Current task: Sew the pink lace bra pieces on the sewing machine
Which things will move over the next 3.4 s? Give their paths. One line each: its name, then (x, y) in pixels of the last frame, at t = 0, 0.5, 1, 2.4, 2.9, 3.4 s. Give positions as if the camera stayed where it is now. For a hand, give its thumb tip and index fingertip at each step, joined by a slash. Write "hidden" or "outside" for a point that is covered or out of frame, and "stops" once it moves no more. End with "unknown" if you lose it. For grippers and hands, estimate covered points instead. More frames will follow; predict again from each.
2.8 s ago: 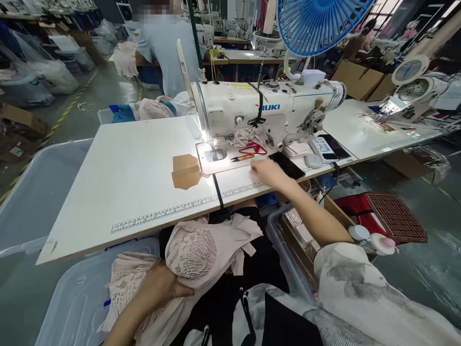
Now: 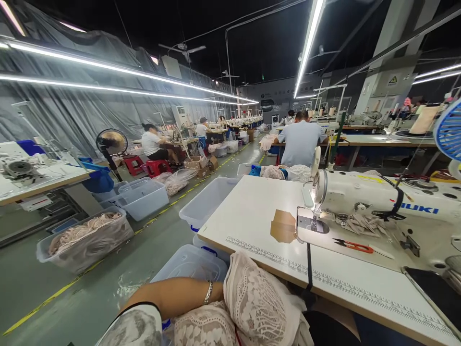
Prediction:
bundle of pink lace bra pieces: hidden hidden (233, 311) (237, 332) (236, 336) (244, 338)
red fabric tie strip: hidden hidden (236, 293) (238, 336) (239, 343) (246, 345)

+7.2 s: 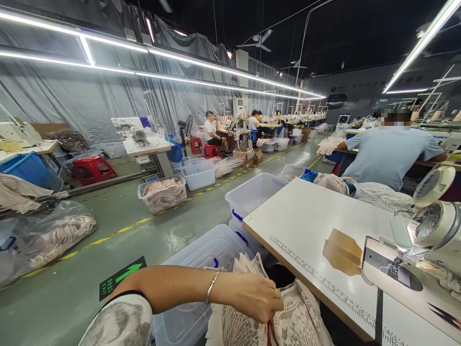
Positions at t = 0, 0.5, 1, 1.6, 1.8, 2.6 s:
bundle of pink lace bra pieces: (268, 312) (266, 297) (275, 326) (271, 317) (272, 322) (269, 316)
red fabric tie strip: (270, 333) (268, 287) (272, 322) (278, 329) (276, 321) (266, 328)
left hand: (271, 310)/(256, 316) (261, 279)/(258, 279) (265, 303)/(266, 311) (275, 298)/(271, 310) (276, 335)/(269, 340) (262, 291)/(264, 303)

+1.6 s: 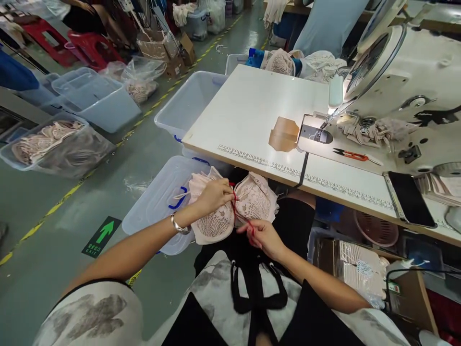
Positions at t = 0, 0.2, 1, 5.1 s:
bundle of pink lace bra pieces: (232, 204) (231, 207) (229, 204) (243, 98)
left hand: (232, 192)/(231, 200) (236, 213)/(231, 217) (222, 192)/(225, 198) (211, 96)/(202, 81)
right hand: (246, 223)/(240, 234) (243, 208)/(232, 209) (238, 231)/(235, 233) (274, 95)/(280, 84)

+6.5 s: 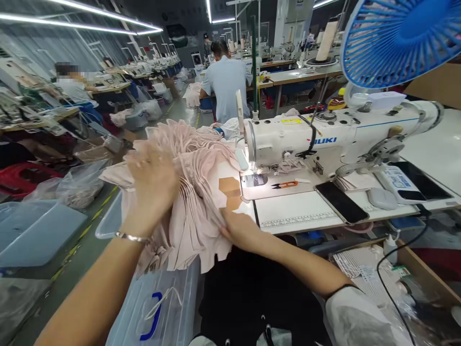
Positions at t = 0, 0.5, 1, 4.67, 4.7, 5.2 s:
clear water bottle with white top: hidden outside outside outside outside (339, 279)
pink bottle cap with loop: hidden hidden outside outside outside (367, 274)
left hand: (185, 170)/(179, 154) (246, 254)/(248, 250) (269, 282)/(275, 279) (282, 279)/(281, 280) (287, 280)/(286, 282) (347, 314)/(326, 250)
right hand: (221, 230)/(219, 217) (243, 222)/(237, 206) (227, 186)/(221, 186) outside outside (376, 275)/(370, 273)

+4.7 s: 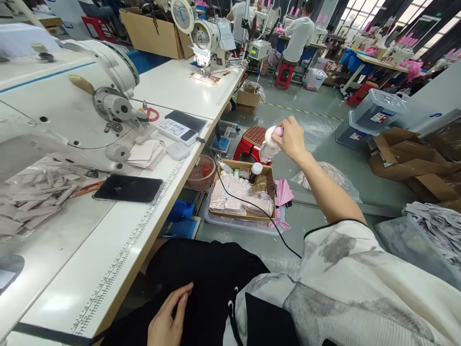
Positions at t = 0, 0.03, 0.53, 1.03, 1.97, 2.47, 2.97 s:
clear water bottle with white top: (270, 145) (267, 143) (180, 264) outside outside outside outside
pink bottle cap with loop: (278, 132) (276, 130) (174, 247) outside (55, 324) (87, 313) (75, 320)
left hand: (185, 293)/(191, 287) (186, 290)/(193, 283) (206, 273)/(156, 255) outside unknown
right hand: (274, 133)/(275, 129) (271, 131)/(272, 128) (129, 288)/(133, 285) unknown

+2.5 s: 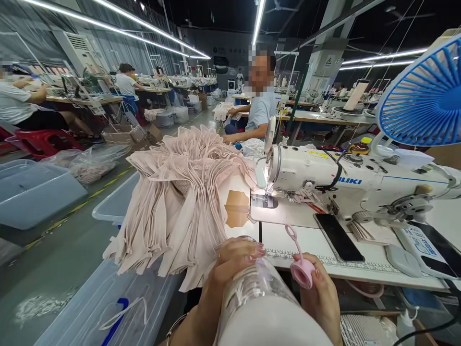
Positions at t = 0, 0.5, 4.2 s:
pink bottle cap with loop: (303, 272) (300, 267) (275, 290)
left hand: (253, 264)/(261, 258) (248, 256)/(256, 251) (261, 343)/(255, 285)
right hand: (314, 267)/(297, 258) (311, 258)/(294, 255) (281, 303)/(271, 280)

